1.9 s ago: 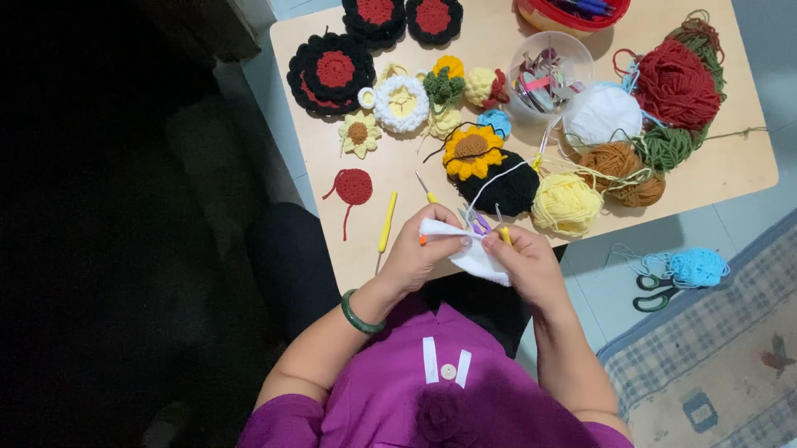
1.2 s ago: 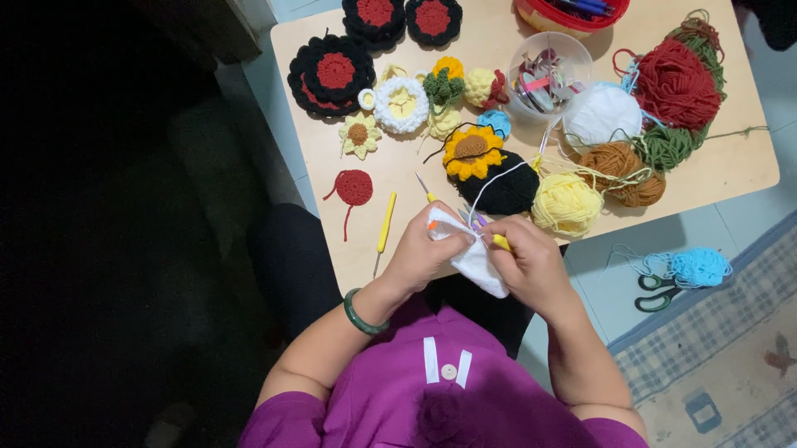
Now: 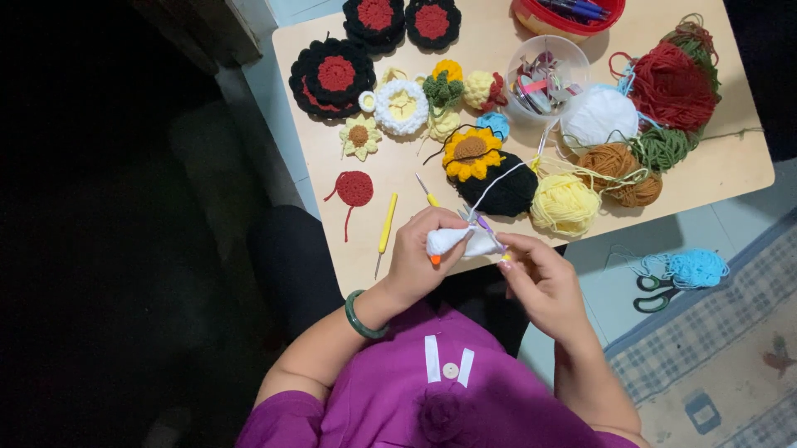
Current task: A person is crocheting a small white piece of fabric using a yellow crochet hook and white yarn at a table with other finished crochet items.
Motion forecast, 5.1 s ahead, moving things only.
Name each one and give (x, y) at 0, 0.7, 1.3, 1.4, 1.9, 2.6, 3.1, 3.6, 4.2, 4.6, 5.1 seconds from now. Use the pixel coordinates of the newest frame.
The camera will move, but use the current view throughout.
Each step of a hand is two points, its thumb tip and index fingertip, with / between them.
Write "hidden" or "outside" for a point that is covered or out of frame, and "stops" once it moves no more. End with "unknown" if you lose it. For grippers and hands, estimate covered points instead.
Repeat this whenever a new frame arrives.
white crochet piece: (462, 241) (463, 246) (463, 247) (463, 246) (458, 246) (457, 248) (458, 249) (465, 249) (458, 248) (465, 278) (506, 272)
left hand: (468, 237)/(467, 226) (469, 242)/(471, 229) (471, 244)/(474, 229) (469, 241)/(471, 226) (464, 247)/(466, 230) (466, 249)/(466, 230) (467, 250)/(470, 231) (469, 245)/(470, 236) (458, 283)/(473, 200) (479, 227)/(521, 233) (493, 267)/(527, 254)
right hand: (504, 264)/(499, 239) (494, 271)/(485, 228) (495, 267)/(483, 227) (497, 269)/(486, 226) (492, 272)/(478, 230) (495, 273)/(479, 235) (493, 267)/(477, 231) (496, 263)/(490, 229) (492, 262)/(483, 237) (495, 276)/(483, 258) (513, 290)/(498, 276)

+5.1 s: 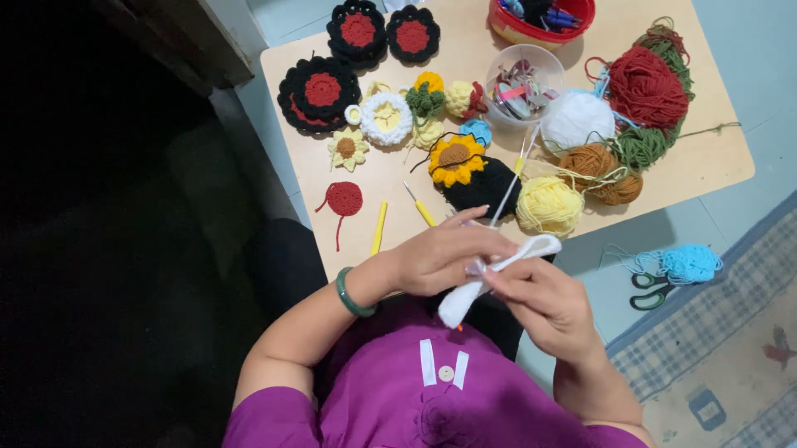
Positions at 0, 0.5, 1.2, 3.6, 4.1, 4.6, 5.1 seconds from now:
white crochet piece: (492, 274) (447, 290) (445, 288) (184, 55) (217, 53) (339, 162) (341, 199)
yellow crochet hook: hidden hidden (464, 287) (182, 20) (218, 18) (359, 137) (359, 181)
pale yellow yarn ball: (549, 205) (549, 205) (549, 205) hidden hidden hidden (608, 34)
left hand: (479, 269)/(512, 255) (420, 295)/(438, 269) (445, 280)/(446, 280) (152, 68)/(157, 72) (185, 68)/(188, 71) (306, 166)/(308, 172) (307, 205)/(307, 206)
right hand: (499, 291)/(483, 278) (471, 313)/(452, 301) (468, 291)/(461, 276) unknown

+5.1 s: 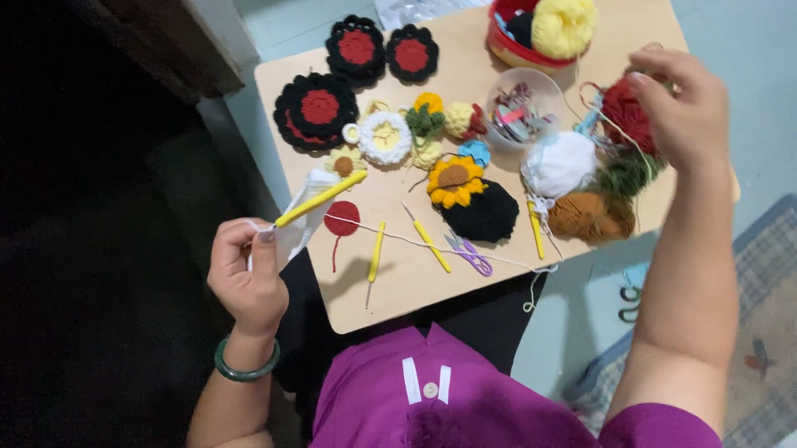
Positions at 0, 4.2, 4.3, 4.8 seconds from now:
white crochet piece: (301, 219) (88, 294) (87, 294) (129, 271)
yellow crochet hook: (319, 199) (97, 270) (98, 269) (147, 251)
left hand: (264, 230)/(265, 231) (37, 357)/(56, 332) (40, 350)/(62, 336) (83, 320)/(84, 328)
right hand: (637, 83)/(632, 60) (657, 177)/(649, 177) (729, 137)/(723, 130) unknown

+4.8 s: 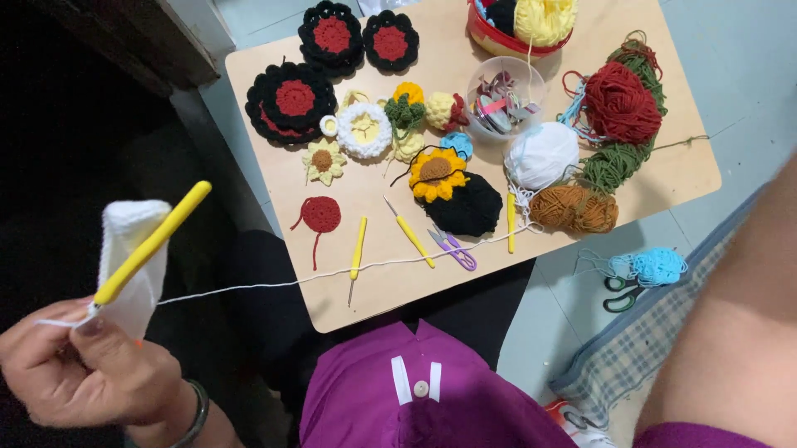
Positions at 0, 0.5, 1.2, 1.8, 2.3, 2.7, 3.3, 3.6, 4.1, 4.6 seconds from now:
white crochet piece: (132, 264) (195, 256) (208, 252) (221, 251) (218, 250) (219, 251) (205, 261) (215, 260) (202, 262) (211, 261)
yellow crochet hook: (152, 244) (221, 238) (230, 233) (243, 233) (241, 230) (241, 234) (223, 241) (235, 240) (221, 244) (229, 242)
brown yarn skein: (573, 209) (573, 209) (573, 209) (561, 216) (762, 139) (610, 108) (632, 123) stops
green yarn bundle: (614, 163) (614, 163) (607, 168) (633, 162) (693, 133) (666, 91) (685, 101) stops
white yarn ball: (543, 156) (543, 156) (543, 156) (543, 156) (543, 156) (543, 156) (541, 172) (543, 178) (545, 168) (545, 168)
loose light blue yarn bundle: (574, 109) (574, 109) (574, 109) (574, 109) (574, 109) (574, 109) (574, 109) (574, 109) (569, 132) (580, 124)
left hand: (81, 313)/(80, 321) (151, 292)/(148, 295) (164, 283)/(159, 290) (178, 278)/(173, 286) (173, 278)/(172, 286) (176, 280)/(172, 289) (159, 290)/(158, 297) (170, 285)/(169, 294) (157, 293)/(156, 302) (166, 289)/(165, 297)

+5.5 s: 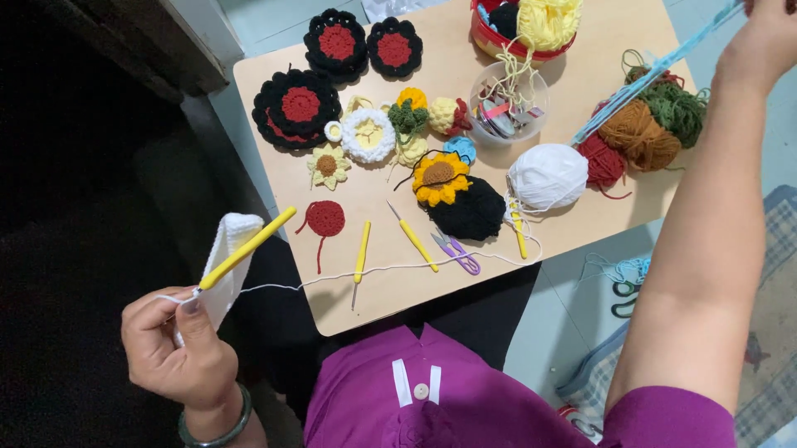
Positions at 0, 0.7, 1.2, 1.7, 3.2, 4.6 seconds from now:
white crochet piece: (228, 265) (230, 267) (232, 265) (424, 253) (432, 270) (443, 288)
yellow crochet hook: (247, 249) (248, 249) (252, 247) (441, 259) (463, 270) hidden
loose light blue yarn bundle: (641, 82) (647, 68) (626, 75) (603, 94) stops
left hand: (187, 294)/(184, 300) (189, 292)/(189, 300) (190, 290)/(190, 298) (382, 270)/(381, 269) (440, 267)/(445, 240) (433, 274)/(444, 255)
right hand: outside/(765, 2) (595, 102)/(586, 102) (704, 11)/(699, 14) (568, 191)/(558, 176) (469, 277)/(451, 250) (493, 296)/(457, 279)

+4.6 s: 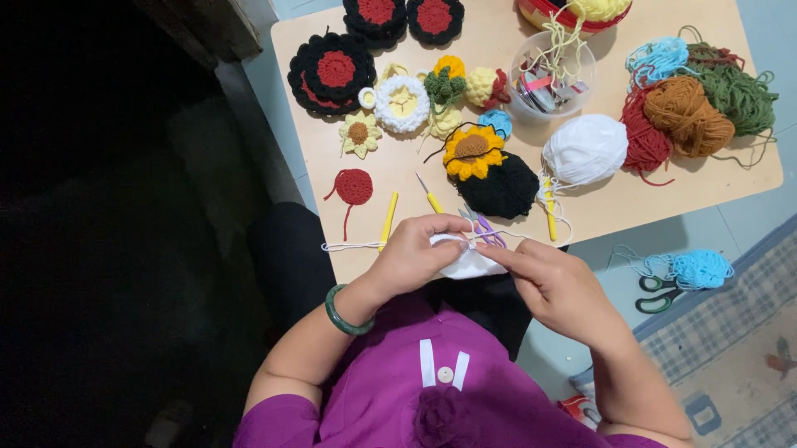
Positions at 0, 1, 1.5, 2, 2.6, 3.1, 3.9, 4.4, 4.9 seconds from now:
white crochet piece: (468, 259) (475, 225) (476, 224) (478, 232) (472, 243) (462, 251) (468, 242) (466, 251) (462, 285)
yellow crochet hook: hidden hidden (485, 250) hidden hidden (493, 261) (490, 250) (492, 249) (492, 268)
left hand: (459, 244)/(471, 226) (463, 236)/(471, 218) (464, 236)/(468, 217) (465, 243)/(465, 211) (454, 241)/(468, 223) (463, 252)/(475, 224) (469, 246)/(473, 213) (464, 254)/(469, 225) (459, 269)/(481, 248)
right hand: (519, 269)/(483, 251) (489, 255)/(476, 226) (485, 252)/(477, 221) (485, 252)/(479, 227) (501, 269)/(479, 238) (496, 263)/(475, 234) (491, 256)/(492, 236) (508, 260)/(495, 250) (523, 272)/(503, 271)

